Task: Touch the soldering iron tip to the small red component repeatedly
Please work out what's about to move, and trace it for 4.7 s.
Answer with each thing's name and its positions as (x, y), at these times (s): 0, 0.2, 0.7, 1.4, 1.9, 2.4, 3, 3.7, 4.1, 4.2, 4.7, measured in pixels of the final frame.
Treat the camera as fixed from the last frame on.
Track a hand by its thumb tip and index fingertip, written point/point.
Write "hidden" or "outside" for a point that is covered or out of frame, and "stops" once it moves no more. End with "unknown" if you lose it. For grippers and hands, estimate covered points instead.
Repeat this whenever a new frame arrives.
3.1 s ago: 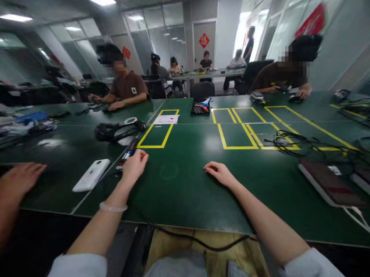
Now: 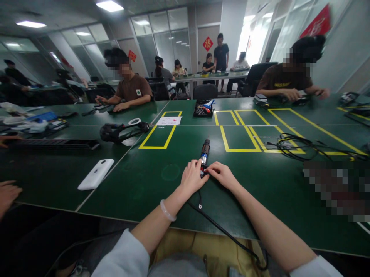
black corded soldering iron with blue label: (205, 156) (205, 156) (172, 155) (132, 153) (132, 153) (132, 153) (132, 153) (130, 154) (144, 155) (160, 154) (203, 156)
small red component: (205, 171) (205, 170) (168, 167) (125, 162) (191, 164) (207, 168) (208, 169) (205, 172) (205, 171) (206, 171) (207, 168)
left hand: (208, 175)/(203, 160) (208, 172)/(203, 158) (170, 169)/(166, 157) (130, 165)/(125, 160) (192, 160)/(194, 160) (209, 167)/(211, 161) (209, 172)/(207, 169) (129, 170)/(127, 161) (148, 169)/(144, 160) (164, 169)/(159, 159) (206, 175)/(203, 161)

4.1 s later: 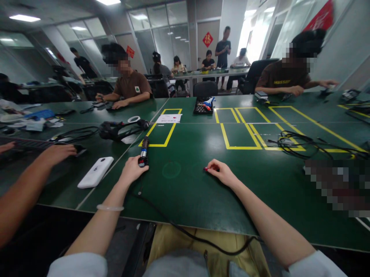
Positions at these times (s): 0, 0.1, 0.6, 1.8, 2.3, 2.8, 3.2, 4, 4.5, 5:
black corded soldering iron with blue label: (143, 152) (160, 152) (203, 153) (174, 154) (131, 153) (129, 152) (129, 152) (129, 152) (129, 152) (149, 152)
small red component: (205, 168) (206, 168) (207, 166) hidden hidden (125, 161) (186, 164) (207, 167) stops
left hand: (148, 167)/(143, 158) (163, 167)/(158, 157) (206, 173)/(204, 158) (175, 167)/(170, 155) (134, 163)/(126, 157) (129, 161)/(124, 163) (188, 160)/(189, 159) (208, 167)/(206, 166) (184, 164)/(183, 154) unknown

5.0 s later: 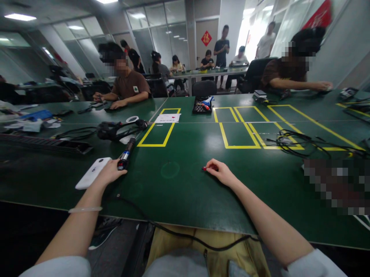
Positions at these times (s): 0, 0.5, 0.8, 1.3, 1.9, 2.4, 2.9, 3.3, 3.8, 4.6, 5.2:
black corded soldering iron with blue label: (146, 152) (165, 152) (194, 153) (203, 154) (189, 153) (138, 153) (132, 152) (132, 152) (132, 152) (132, 152) (138, 153)
small red component: (205, 168) (204, 168) (205, 166) (205, 166) hidden hidden hidden (195, 163) (206, 167) stops

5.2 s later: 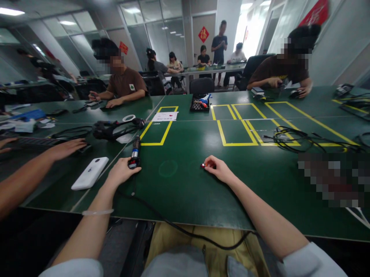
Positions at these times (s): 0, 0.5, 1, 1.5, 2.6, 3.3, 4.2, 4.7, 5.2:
black corded soldering iron with blue label: (135, 152) (192, 150) (200, 150) (200, 150) (126, 151) stops
small red component: (203, 165) (206, 163) (207, 162) (204, 163) hidden (185, 163) (204, 164) stops
left hand: (141, 167)/(133, 159) (198, 170)/(193, 153) (205, 171)/(202, 154) (208, 168)/(202, 152) (126, 163)/(120, 156) (188, 157)/(191, 153) (205, 165)/(203, 164) (171, 163)/(171, 152) (124, 170)/(121, 161)

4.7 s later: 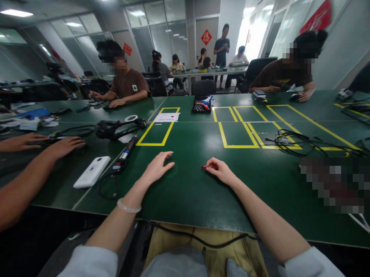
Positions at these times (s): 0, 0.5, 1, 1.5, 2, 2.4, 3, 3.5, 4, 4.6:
black corded soldering iron with blue label: (127, 152) (126, 152) (164, 153) (202, 154) (202, 152) (180, 152) (124, 152) stops
small red component: (204, 167) (204, 168) (204, 166) (205, 167) (203, 165) (186, 163) (161, 159) (141, 155) (205, 164) (205, 165)
left hand: (172, 163)/(172, 153) (125, 169)/(122, 161) (167, 167)/(162, 158) (203, 173)/(200, 156) (206, 168)/(199, 154) (181, 168)/(176, 155) (126, 164)/(120, 156) (146, 157)/(144, 156) (208, 163)/(209, 157) (208, 167)/(205, 165)

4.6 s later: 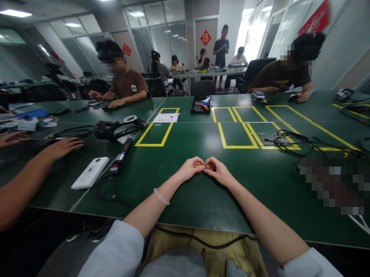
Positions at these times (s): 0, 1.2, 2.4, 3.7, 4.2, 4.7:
black corded soldering iron with blue label: (123, 154) (132, 154) (198, 154) (127, 153) stops
small red component: (205, 165) (202, 168) (202, 167) hidden (138, 157) (203, 164)
left hand: (207, 168)/(204, 166) (136, 169)/(130, 161) (205, 173)/(199, 156) (127, 166)/(122, 156) (146, 157)/(144, 157) (205, 164)/(209, 158)

